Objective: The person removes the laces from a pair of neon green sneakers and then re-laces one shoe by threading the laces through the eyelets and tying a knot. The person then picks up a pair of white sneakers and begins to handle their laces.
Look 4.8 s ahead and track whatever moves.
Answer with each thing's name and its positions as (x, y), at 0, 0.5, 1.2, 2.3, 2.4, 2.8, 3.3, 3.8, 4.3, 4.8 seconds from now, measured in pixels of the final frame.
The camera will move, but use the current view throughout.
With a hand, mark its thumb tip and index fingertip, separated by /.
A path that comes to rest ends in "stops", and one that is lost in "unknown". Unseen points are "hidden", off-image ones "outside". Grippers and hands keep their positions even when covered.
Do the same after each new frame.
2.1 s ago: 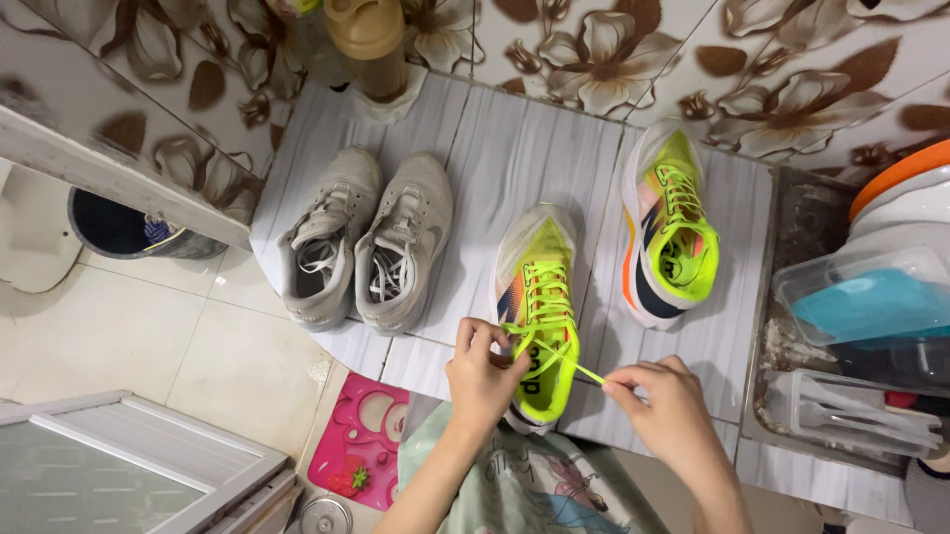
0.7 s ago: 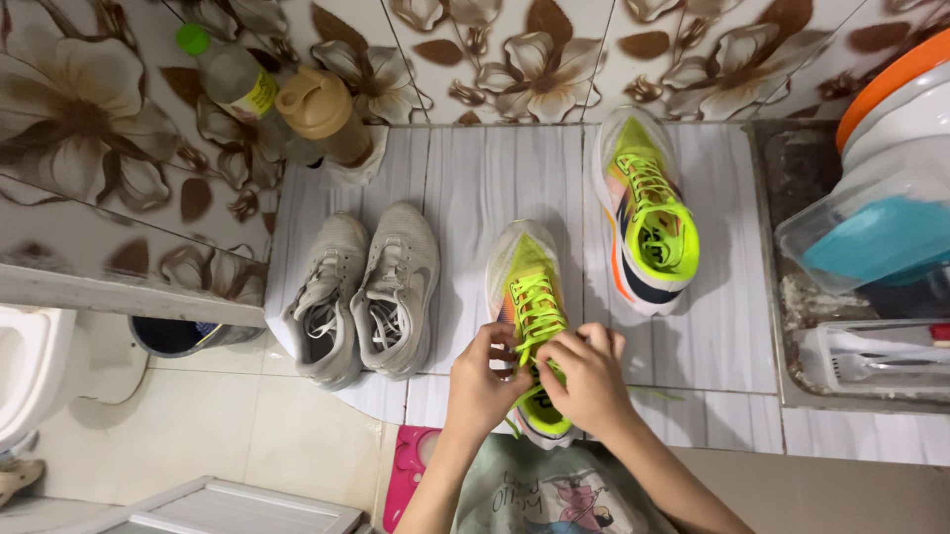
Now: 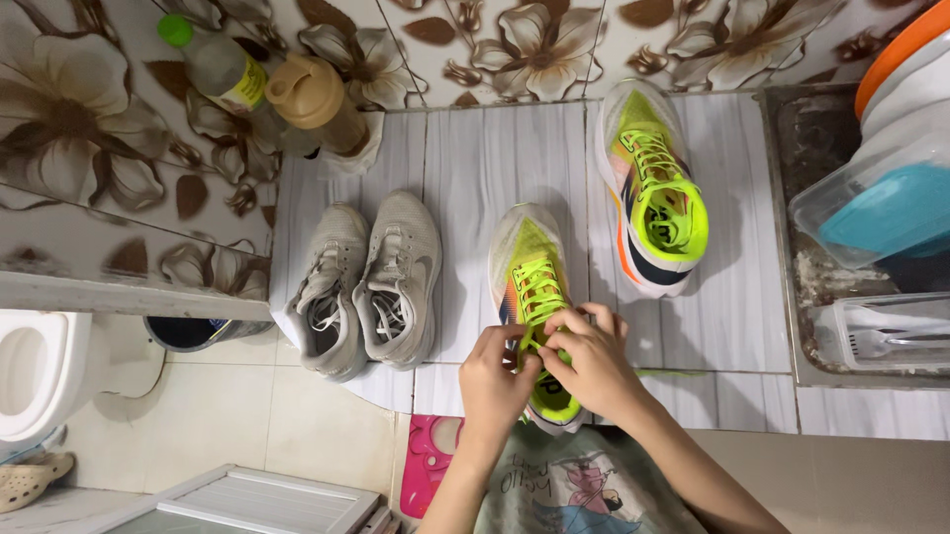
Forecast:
left hand: (531, 353)/(523, 332) (531, 349)/(521, 328) (519, 355)/(515, 357) (521, 381)/(517, 373) (527, 381)/(525, 373) (556, 384)/(553, 375) (585, 365)/(562, 365) (564, 321)/(586, 317) (536, 304)/(546, 303) (585, 349)/(561, 338)
right hand: (544, 355)/(553, 353) (572, 343)/(589, 334) (589, 356)/(575, 337) (588, 397)/(596, 377) (586, 400)/(590, 384) (614, 387)/(617, 388) (680, 355)/(670, 345) (666, 367)/(651, 352) (680, 439)/(676, 432) (611, 338)/(609, 325)

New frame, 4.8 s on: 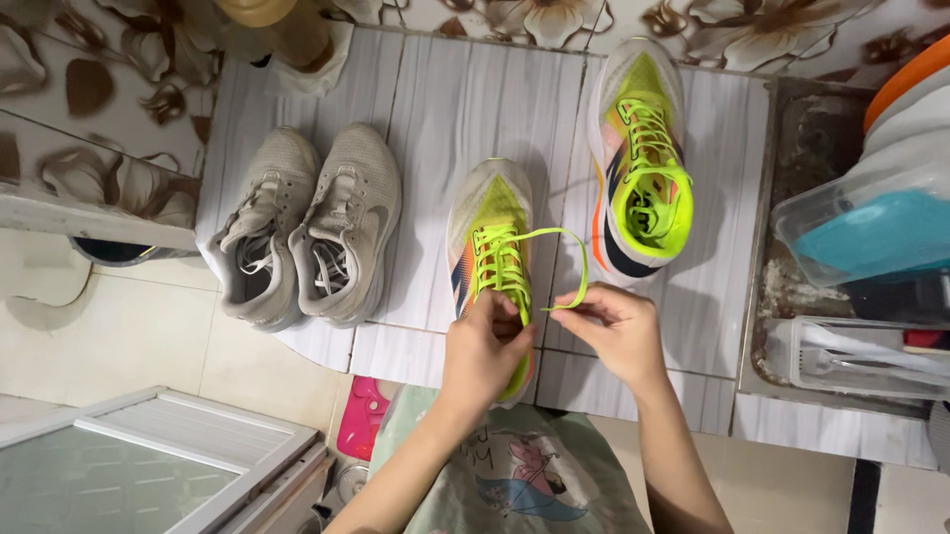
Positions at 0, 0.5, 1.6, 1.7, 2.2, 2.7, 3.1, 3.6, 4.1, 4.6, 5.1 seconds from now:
neon green shoelace: (512, 264) (513, 264) (505, 270) (503, 271) (503, 275) (506, 286) (501, 296) (501, 294) (503, 289) (503, 287) (513, 283)
left hand: (532, 327)/(509, 312) (527, 325)/(506, 313) (481, 352)/(477, 344) (466, 369)/(462, 361) (514, 347)/(504, 327) (492, 353)/(488, 353) (426, 387)/(424, 383) (438, 379)/(425, 358) (472, 364)/(462, 347) (484, 366)/(463, 365) (514, 347)/(499, 354)
right hand: (562, 318)/(562, 304) (545, 319)/(547, 309) (525, 345)/(538, 305) (526, 345)/(538, 301) (543, 316)/(543, 303) (526, 344)/(534, 317) (528, 340)/(537, 318) (520, 340)/(532, 320) (526, 331)/(540, 329) (523, 343)/(528, 315) (527, 353)/(523, 331)

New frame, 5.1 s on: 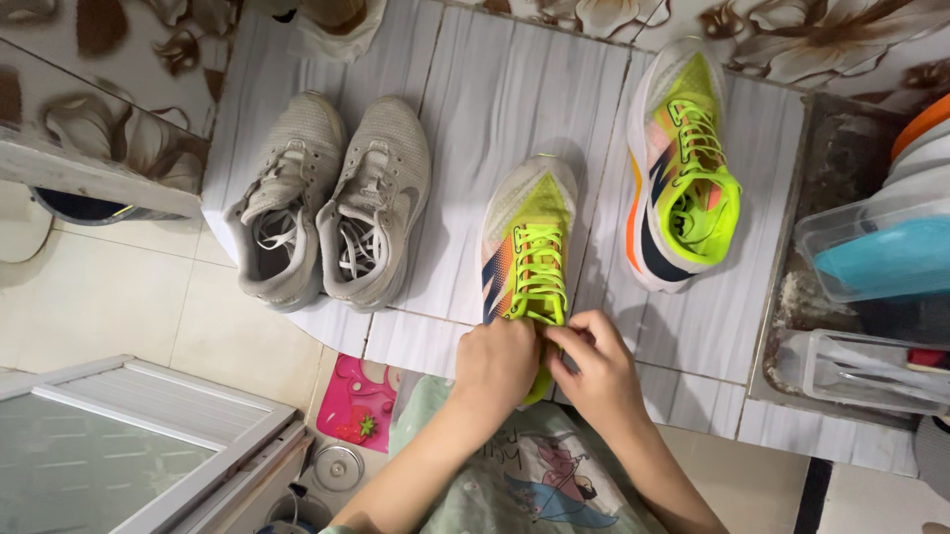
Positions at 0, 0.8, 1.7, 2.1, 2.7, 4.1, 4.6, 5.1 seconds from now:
neon green sneaker: (530, 276) (533, 275) (529, 282) (529, 281) (512, 286) (510, 276) stops
neon green shoelace: (539, 277) (542, 276) (540, 279) (541, 277) (513, 308) (523, 300) (530, 282) (528, 276)
left hand: (535, 342)/(519, 348) (534, 336)/(533, 349) (532, 358)/(523, 355) (512, 333)/(521, 319) (366, 347)/(378, 344) (395, 340)/(410, 345) (477, 359)/(480, 340) (471, 341)/(480, 326)
right hand: (553, 350)/(553, 328) (553, 342)/(557, 339) (551, 349)/(556, 344) (540, 364)/(540, 360) (511, 377)/(505, 356) (472, 380)/(466, 363) (511, 352)/(514, 342) (507, 332)/(510, 327)

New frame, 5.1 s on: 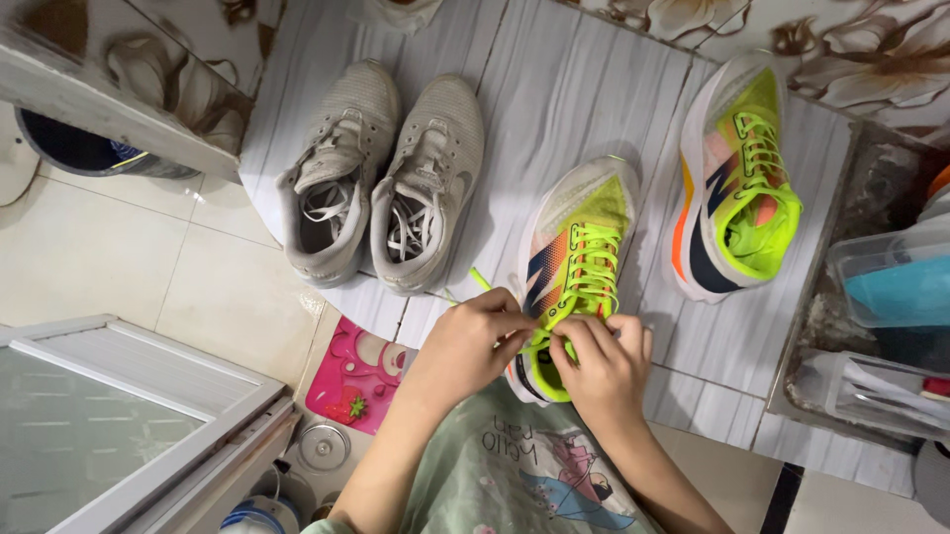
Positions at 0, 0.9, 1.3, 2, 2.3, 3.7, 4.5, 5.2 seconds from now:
neon green sneaker: (579, 274) (584, 273) (586, 273) (593, 278) (592, 279) (591, 280) (591, 269) (593, 258)
left hand: (524, 340)/(535, 326) (530, 312)/(538, 308) (536, 318)/(541, 312) (547, 345)/(540, 316) (543, 339)/(533, 316) (540, 330)/(542, 306) (537, 317)/(551, 306) (542, 317)/(552, 304)
right hand: (555, 334)/(562, 330) (561, 336)/(571, 339) (568, 335)/(574, 337) (572, 344)/(581, 347) (632, 399)/(642, 387) (595, 396)/(599, 391) (565, 320)/(573, 313) (560, 317)/(567, 311)

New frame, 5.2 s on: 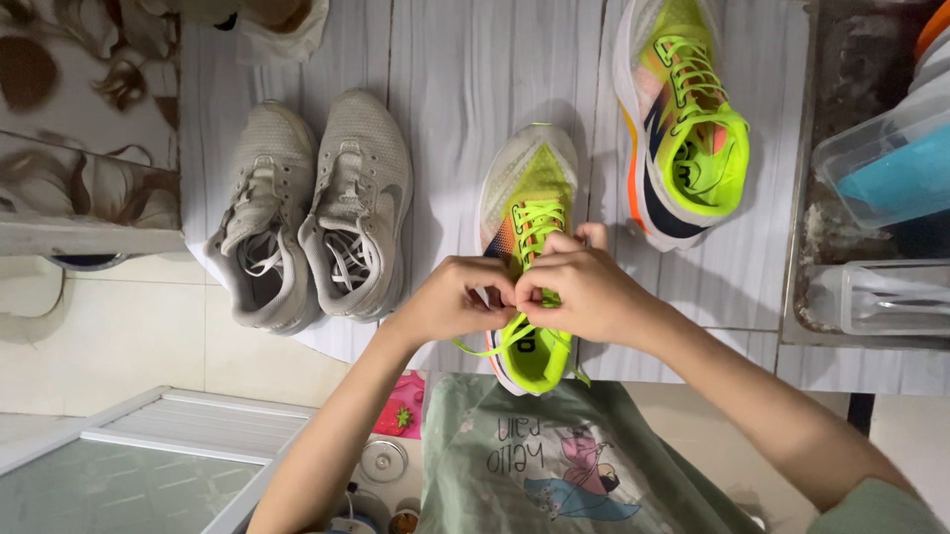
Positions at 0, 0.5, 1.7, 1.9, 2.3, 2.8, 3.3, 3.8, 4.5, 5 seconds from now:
neon green sneaker: (530, 252) (525, 257) (534, 260) (536, 255) (542, 256) (541, 258) (538, 256) (534, 254) (532, 247) (565, 249)
neon green shoelace: (536, 252) (539, 244) (542, 261) (542, 255) (547, 257) (545, 255) (544, 260) (547, 258) (545, 254) (571, 244)
left hand: (506, 318)/(514, 301) (517, 314)/(503, 315) (515, 316)/(500, 313) (517, 314)/(501, 300) (519, 314)/(506, 301) (520, 319)/(504, 265) (511, 315)/(516, 271) (526, 317)/(525, 265) (531, 317)/(517, 307) (556, 321)/(536, 312)
right hand: (524, 314)/(530, 306) (529, 321)/(531, 318) (565, 330)/(562, 309) (535, 324)/(549, 304) (542, 323)/(549, 317) (583, 329)/(597, 312) (578, 311)/(582, 285) (581, 298)/(586, 266) (571, 295)/(584, 292) (571, 289)/(578, 273)

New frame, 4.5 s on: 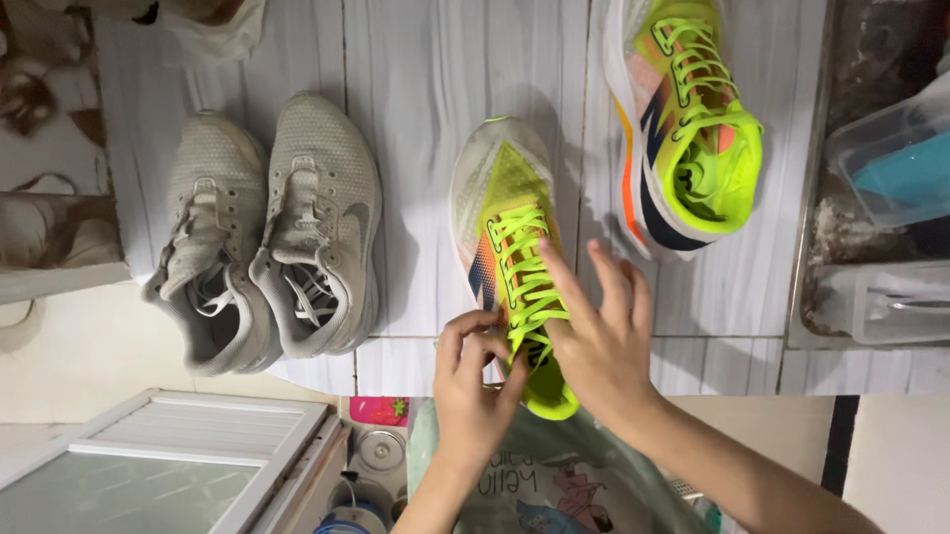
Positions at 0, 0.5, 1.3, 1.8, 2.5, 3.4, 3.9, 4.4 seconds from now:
neon green sneaker: (515, 264) (551, 268) (531, 262) (525, 258) (525, 258) (519, 256) (514, 269) (514, 265)
neon green shoelace: (528, 285) (557, 277) (551, 272) (551, 283) (550, 311) (528, 275) (523, 296) (521, 295)
left hand: (516, 356)/(500, 351) (543, 362)/(521, 358) (561, 367)/(538, 347) (548, 380)/(536, 367) (511, 360)/(548, 346) (570, 364)/(570, 356) (544, 377)/(539, 373) (573, 385)/(561, 345)
right hand: (559, 329)/(573, 327) (559, 329)/(565, 316) (627, 305)/(635, 295) (642, 366)/(653, 361) (680, 331)/(667, 311) (647, 407)/(646, 395) (561, 352)/(542, 330) (581, 328)/(566, 314)

